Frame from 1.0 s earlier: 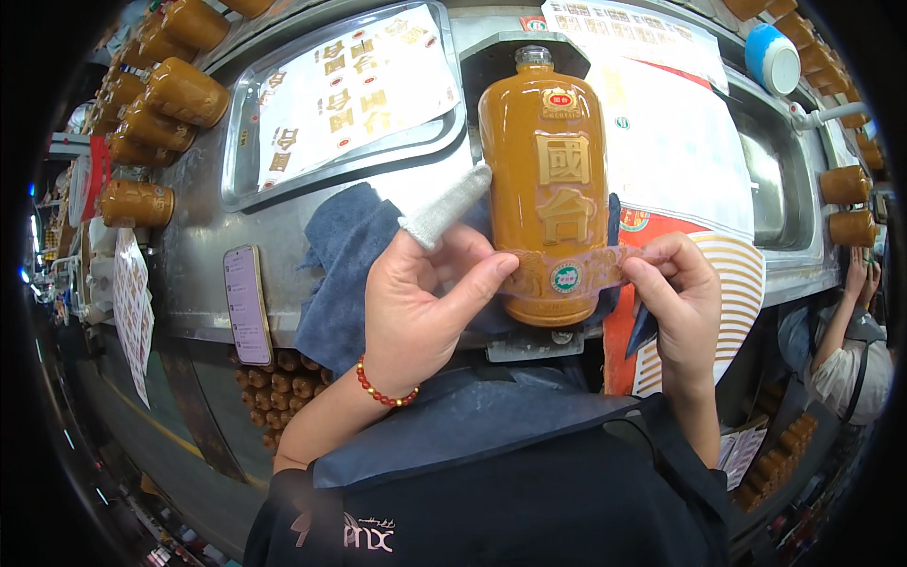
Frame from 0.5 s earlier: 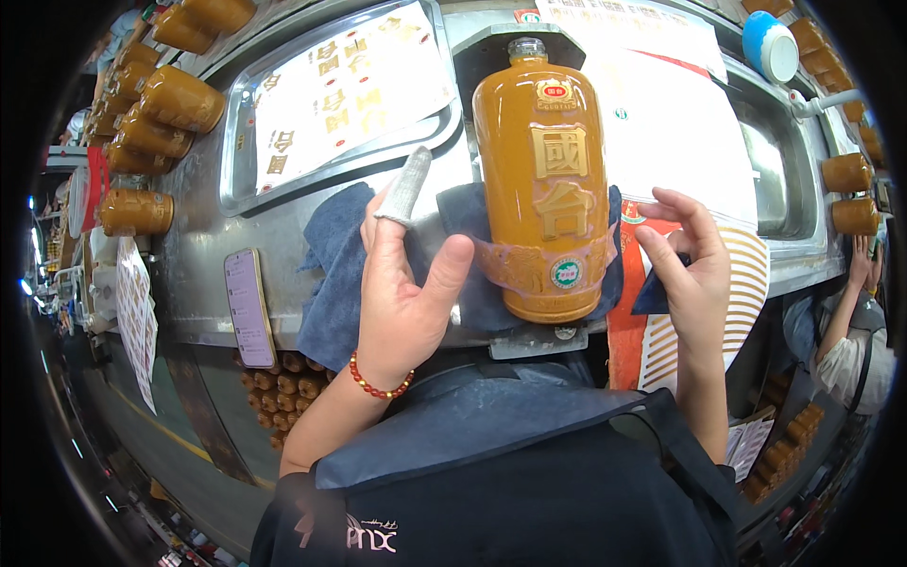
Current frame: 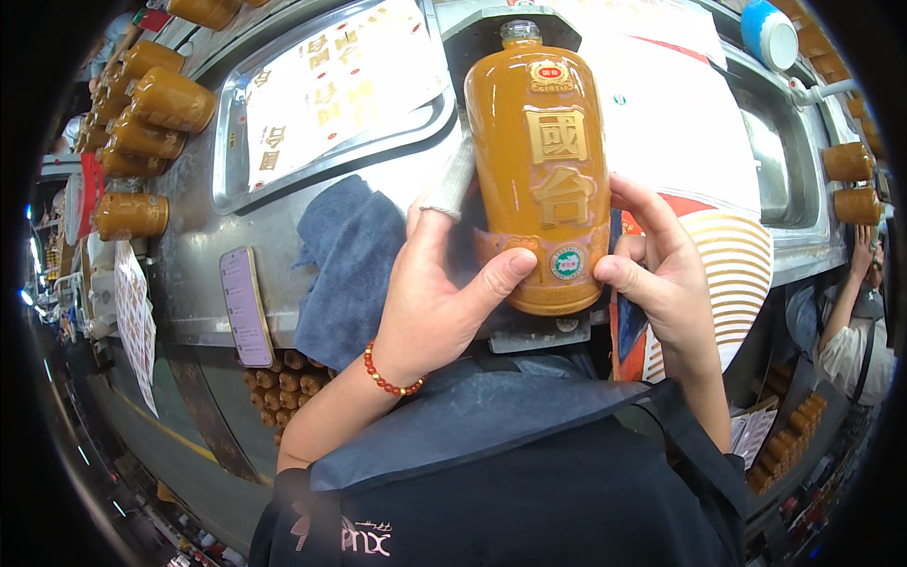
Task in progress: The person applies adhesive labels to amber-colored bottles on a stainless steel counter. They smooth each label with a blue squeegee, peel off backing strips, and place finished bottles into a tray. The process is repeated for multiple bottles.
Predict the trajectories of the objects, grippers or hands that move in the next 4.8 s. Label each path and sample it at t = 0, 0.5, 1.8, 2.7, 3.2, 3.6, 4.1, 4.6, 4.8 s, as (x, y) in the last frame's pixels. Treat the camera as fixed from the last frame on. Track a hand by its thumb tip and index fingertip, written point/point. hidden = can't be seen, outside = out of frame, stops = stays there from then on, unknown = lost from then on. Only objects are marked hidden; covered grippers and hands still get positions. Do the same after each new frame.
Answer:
translucent label strip with green emblem: (565, 259) (562, 255) (496, 258) (475, 253) (490, 249) (473, 254) stops
blue squeegee: (629, 318) (629, 317) (623, 310) (614, 251) (646, 246) (633, 309) (632, 304) (627, 303) (625, 300)
left hand: (530, 258)/(478, 160) (542, 285)/(470, 156) (538, 257)/(482, 156) (524, 255)/(466, 148) (525, 253)/(428, 116) (553, 253)/(482, 132) (532, 256)/(469, 127) (560, 273)/(476, 141) (541, 274)/(477, 134)
right hand: (588, 266)/(601, 178) (587, 261)/(594, 179) (595, 241)/(582, 195) (613, 251)/(610, 217) (659, 196)/(629, 200) (577, 239)/(596, 235) (588, 220)/(589, 234) (584, 239)/(570, 216) (584, 233)/(569, 215)

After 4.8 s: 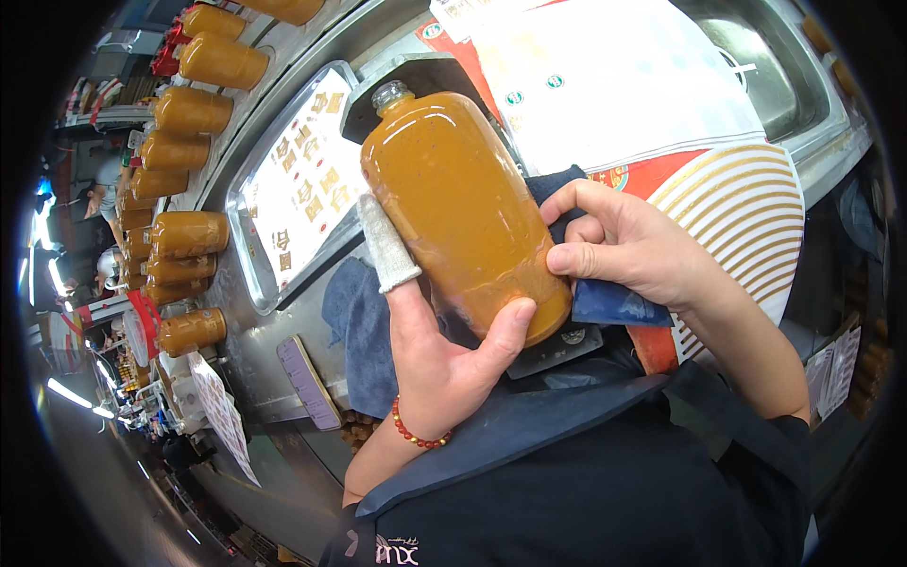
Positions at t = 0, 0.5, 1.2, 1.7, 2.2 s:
amber bottle with gold characters: (462, 214) (459, 212) (474, 214) (484, 207) (473, 213)
translucent label strip with green emblem: (455, 301) (456, 299) (484, 304) (528, 288) (525, 287)
blue squeegee: (616, 302) (580, 265) (622, 234) (588, 371) (667, 303)
left hand: (514, 306)/(408, 202) (523, 303)/(421, 218) (533, 328)/(394, 205) (540, 319)/(412, 200) (516, 326)/(421, 207)
right hand: (542, 253)/(538, 230) (578, 284)/(562, 217) (618, 238)/(579, 204) (629, 401)/(568, 378) (648, 319)/(647, 292)

